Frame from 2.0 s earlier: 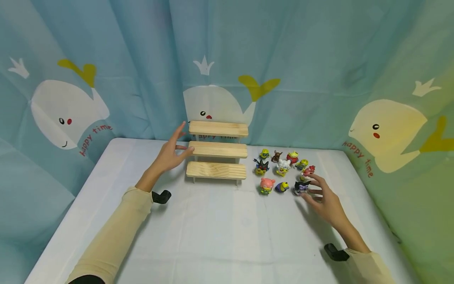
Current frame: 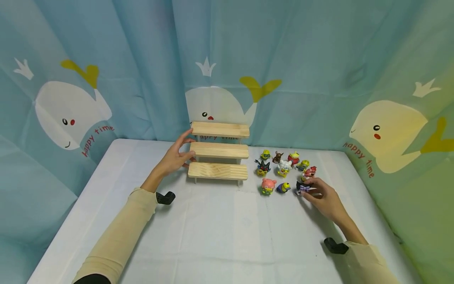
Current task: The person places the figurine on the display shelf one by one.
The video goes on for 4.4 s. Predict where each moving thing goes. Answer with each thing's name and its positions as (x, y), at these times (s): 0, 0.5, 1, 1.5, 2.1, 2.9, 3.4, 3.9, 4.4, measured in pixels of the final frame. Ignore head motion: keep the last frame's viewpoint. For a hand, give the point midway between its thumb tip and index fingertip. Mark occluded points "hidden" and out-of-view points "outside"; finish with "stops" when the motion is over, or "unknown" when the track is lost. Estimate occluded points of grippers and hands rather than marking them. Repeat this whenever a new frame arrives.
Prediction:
black and purple figurine with pointed ears: (303, 188) (307, 185) (310, 177) (297, 166) (261, 137) (227, 122) (207, 119) (201, 117) (201, 118)
right hand: (311, 189) (316, 186) (319, 178) (305, 166) (269, 138) (236, 123) (216, 119) (209, 118) (210, 118)

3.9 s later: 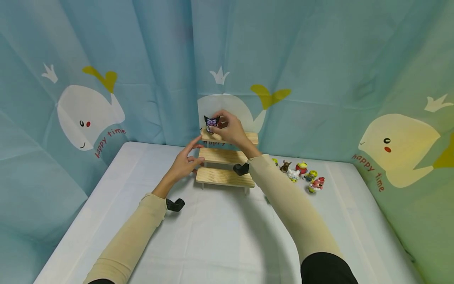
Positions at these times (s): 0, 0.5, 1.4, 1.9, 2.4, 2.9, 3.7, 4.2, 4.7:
right hand: (220, 124) (221, 124) (221, 124) (232, 123) (252, 133) (281, 155) (305, 187) (306, 192) (304, 196)

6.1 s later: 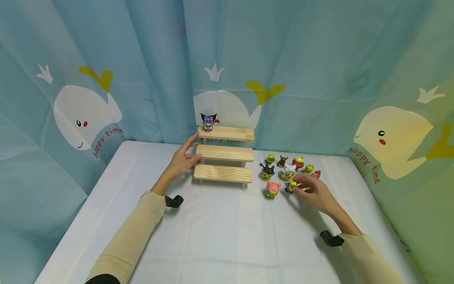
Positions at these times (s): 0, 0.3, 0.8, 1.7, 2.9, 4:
small blue and yellow-green figurine: (291, 187) (295, 183) (302, 173) (308, 166) (269, 134) (229, 122)
right hand: (302, 185) (306, 180) (314, 172) (320, 164) (279, 131) (239, 118)

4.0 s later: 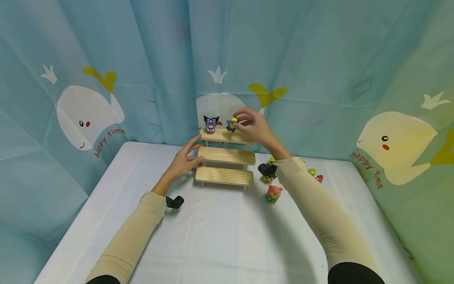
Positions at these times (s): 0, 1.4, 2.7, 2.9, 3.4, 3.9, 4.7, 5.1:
right hand: (242, 121) (233, 125) (240, 126) (246, 128) (270, 142) (290, 156) (292, 175) (289, 186)

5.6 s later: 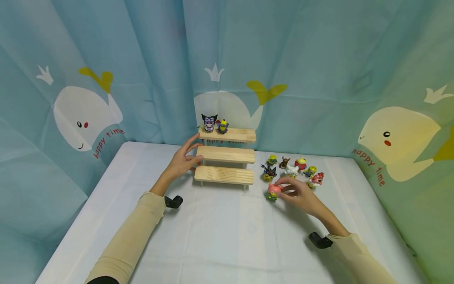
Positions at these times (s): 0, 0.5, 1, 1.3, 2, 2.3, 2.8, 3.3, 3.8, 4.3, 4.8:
green figurine with pink pig hat: (274, 192) (273, 192) (273, 192) (273, 192) (276, 192) (282, 185) (290, 171) (293, 166) (292, 163) (289, 160) (279, 152)
right hand: (285, 190) (284, 192) (284, 193) (284, 193) (286, 191) (292, 185) (302, 170) (305, 166) (304, 163) (301, 160) (291, 150)

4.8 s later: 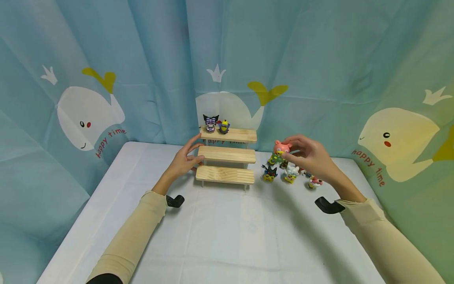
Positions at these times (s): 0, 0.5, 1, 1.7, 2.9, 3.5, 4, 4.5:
green figurine with pink pig hat: (280, 151) (265, 136) (254, 127) (244, 123) (237, 125) stops
right hand: (291, 150) (275, 135) (263, 125) (253, 120) (246, 122) stops

